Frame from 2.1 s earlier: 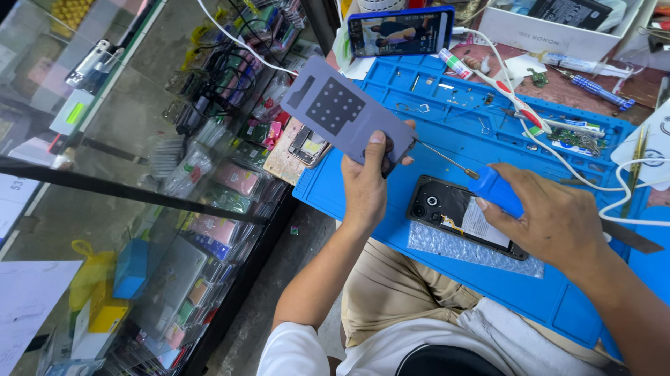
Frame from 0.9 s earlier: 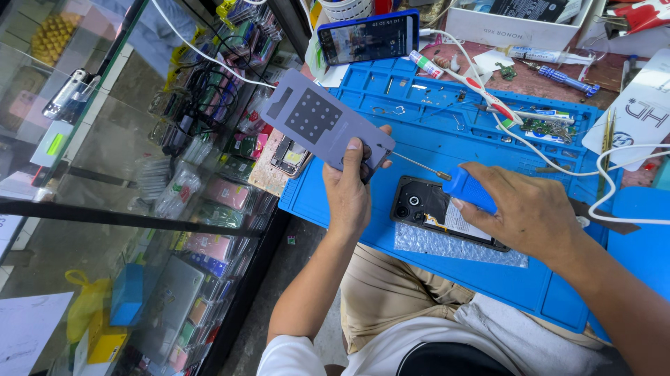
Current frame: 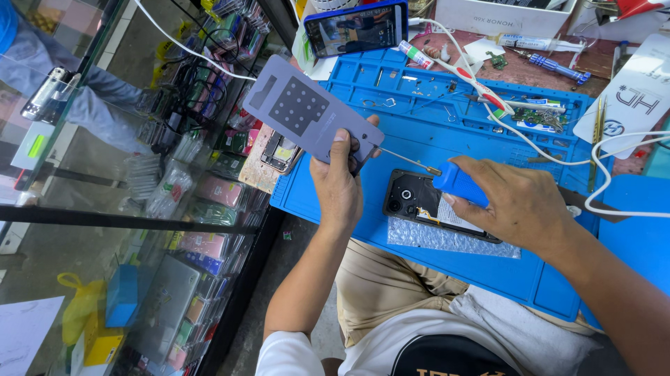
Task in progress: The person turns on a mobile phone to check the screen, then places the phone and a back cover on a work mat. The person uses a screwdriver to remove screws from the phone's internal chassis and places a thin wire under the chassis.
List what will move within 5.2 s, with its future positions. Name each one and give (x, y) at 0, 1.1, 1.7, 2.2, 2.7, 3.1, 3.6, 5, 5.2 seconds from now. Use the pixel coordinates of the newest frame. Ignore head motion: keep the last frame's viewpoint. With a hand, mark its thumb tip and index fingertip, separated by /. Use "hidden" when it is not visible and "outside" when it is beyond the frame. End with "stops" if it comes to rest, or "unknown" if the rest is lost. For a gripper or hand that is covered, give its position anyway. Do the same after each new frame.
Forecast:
gray-purple phone back cover: (312, 115) (361, 139) (359, 140) (366, 141) stops
blue electric screwdriver tool: (461, 184) (475, 175) (471, 176) (459, 194) (437, 221) (439, 218) (440, 217) (434, 217) (434, 216)
left hand: (340, 130)/(356, 130) (371, 162)/(342, 129) (373, 178)/(372, 171) (290, 213)/(276, 224) (363, 236)/(358, 220) (356, 234)/(349, 229) (342, 240)/(338, 232) (343, 227)/(331, 232) (335, 222)/(327, 228)
right hand: (451, 201)/(458, 162) (459, 190)/(470, 153) (458, 186)/(471, 151) (454, 206)/(457, 170) (436, 241)/(429, 201) (440, 236)/(433, 197) stops

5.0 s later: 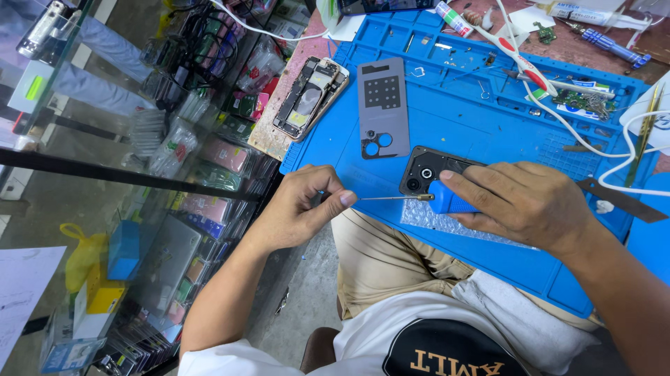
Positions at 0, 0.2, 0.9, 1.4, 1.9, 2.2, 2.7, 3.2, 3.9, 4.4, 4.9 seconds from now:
blue electric screwdriver tool: (451, 197) (451, 196) (461, 188) (457, 193) (454, 196) (453, 196) (456, 197) (452, 196) (453, 197) (458, 197) (483, 174)
left hand: (353, 200)/(340, 204) (345, 194)/(335, 199) (288, 237)/(277, 206) (373, 200)/(366, 177) (367, 200)/(361, 196) (365, 201)/(360, 197) (359, 201)/(353, 188) (358, 203)/(352, 199) (364, 203)/(361, 199) (353, 202)/(349, 202) (319, 110)/(299, 84)
right hand: (453, 219)/(448, 176) (455, 217)/(450, 175) (460, 206)/(457, 165) (454, 214)/(451, 173) (453, 215)/(448, 174) (452, 218)/(447, 176) (457, 218)/(448, 176) (454, 218)/(445, 176) (453, 218)/(443, 178) (459, 217)/(448, 178) (477, 190)/(479, 152)

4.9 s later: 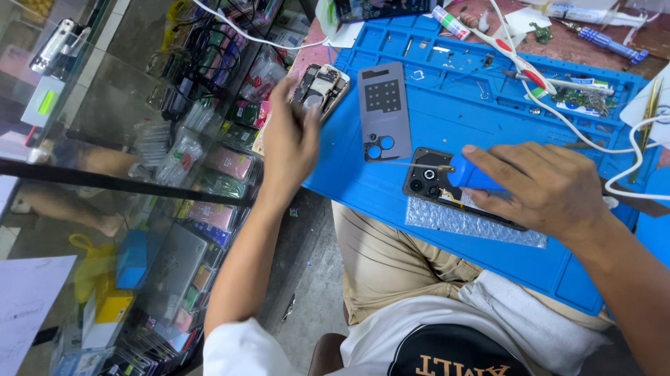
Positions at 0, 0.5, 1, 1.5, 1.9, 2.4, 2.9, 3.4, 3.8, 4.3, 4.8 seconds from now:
gray-purple phone back cover: (384, 111) (384, 111) (384, 111) (384, 111) (384, 111) (400, 104) (363, 122) (351, 130) stops
blue electric screwdriver tool: (473, 173) (513, 149) (553, 139) (541, 135) (504, 126) (537, 146) (511, 159) (517, 171) (517, 173) (517, 175) (504, 182)
left hand: (313, 115)/(293, 89) (332, 11)/outside (348, 12)/outside (329, 17)/outside (337, 111)/(330, 95) (397, 135)/(364, 98) (382, 135)/(389, 125) (371, 144)/(378, 135) (373, 145)/(380, 135) (375, 146)/(384, 141) (373, 143)/(382, 135)
right hand: (468, 190)/(469, 152) (497, 159)/(509, 119) (536, 152)/(557, 121) (524, 147)/(547, 122) (492, 138)/(499, 98) (511, 156)/(538, 114) (503, 178)/(513, 129) (509, 191)/(518, 146) (511, 193)/(519, 148) (512, 199)/(516, 149) (501, 207)/(501, 159)

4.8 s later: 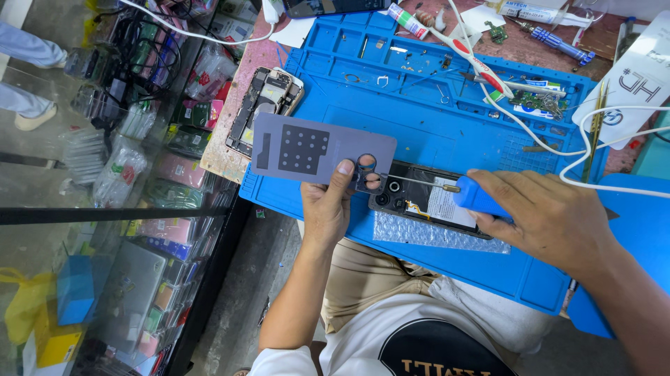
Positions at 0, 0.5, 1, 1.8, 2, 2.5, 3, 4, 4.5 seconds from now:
gray-purple phone back cover: (323, 154) (319, 153) (318, 162) (414, 187) (423, 177) (419, 186) (413, 218) (343, 207) (351, 204)
blue electric screwdriver tool: (479, 197) (479, 202) (488, 200) (501, 203) (505, 196) (500, 197) (495, 215) (487, 192) (480, 195)
left hand: (346, 163)/(355, 153) (340, 159)/(349, 151) (343, 169)/(341, 142) (441, 206)/(433, 155) (334, 208)/(336, 142) (181, 232)/(143, 217) (427, 205)/(460, 199) (310, 167)/(379, 160) (312, 168)/(376, 157)
right hand: (477, 221)/(476, 175) (475, 225)/(473, 179) (482, 221)/(486, 174) (500, 217)/(474, 179) (503, 212)/(486, 174) (497, 219)/(484, 177) (488, 239)/(470, 194) (477, 206)/(480, 170) (471, 210)/(473, 173)

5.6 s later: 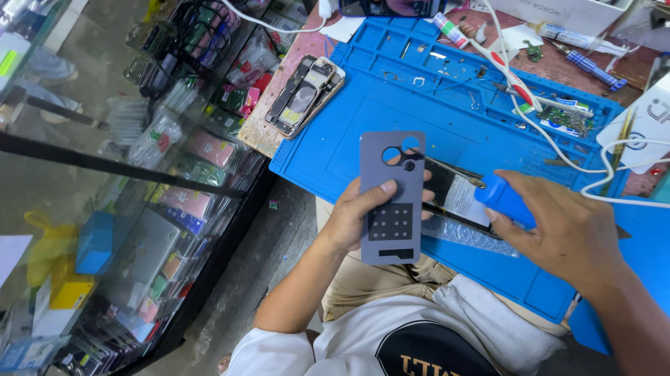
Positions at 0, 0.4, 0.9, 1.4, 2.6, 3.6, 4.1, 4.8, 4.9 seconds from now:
gray-purple phone back cover: (392, 198) (396, 202) (394, 157) (373, 150) (367, 149) stops
blue electric screwdriver tool: (504, 201) (496, 202) (492, 205) (484, 211) (487, 228) (488, 229) (485, 249) (540, 207) (545, 186)
left hand: (393, 184)/(413, 163) (397, 189)/(414, 172) (377, 180)/(389, 142) (354, 161)/(367, 137) (398, 221)/(389, 215) (398, 229)/(391, 221) (378, 260)/(368, 255) (274, 223)/(268, 229) (242, 210)/(240, 225)
right hand: (492, 210)/(503, 172) (485, 215)/(496, 179) (479, 221)/(485, 188) (482, 222)/(464, 201) (483, 247)/(481, 202) (486, 247)/(480, 205) (488, 266)/(473, 224) (517, 238)/(508, 195) (520, 211)/(521, 168)

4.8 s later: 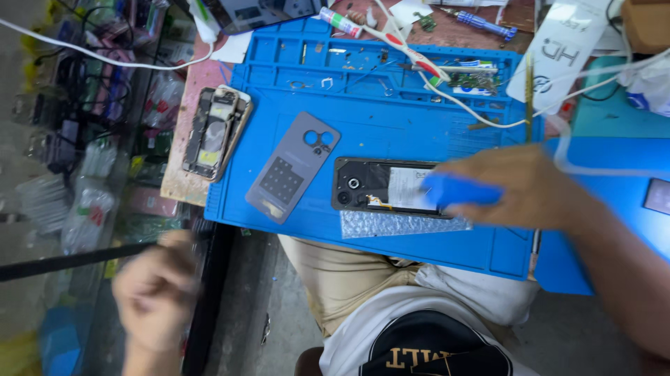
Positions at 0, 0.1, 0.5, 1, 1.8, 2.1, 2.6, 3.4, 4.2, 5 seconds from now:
gray-purple phone back cover: (293, 167) (293, 167) (293, 167) (294, 150) (344, 176) (340, 180) (342, 182) (347, 177) (329, 166) (347, 177)
blue electric screwdriver tool: (457, 191) (458, 168) (451, 156) (460, 149) (441, 168) (432, 177) stops
left hand: (202, 281)/(196, 288) (173, 268)/(176, 284) (194, 287)/(186, 266) (314, 171)/(267, 124) (327, 175)/(318, 141) (323, 176)/(314, 142) (327, 178)/(320, 144) (332, 178)/(325, 146) (310, 162)/(304, 138) (331, 173)/(329, 146)
right hand: (446, 225)/(426, 187) (443, 197)/(432, 156) (442, 173)/(440, 132) (441, 167)/(455, 124) (431, 188)/(433, 142) (425, 198)/(424, 153) (424, 197)/(426, 153) (427, 191)/(428, 152) (428, 193)/(429, 152) (422, 190)/(424, 148)

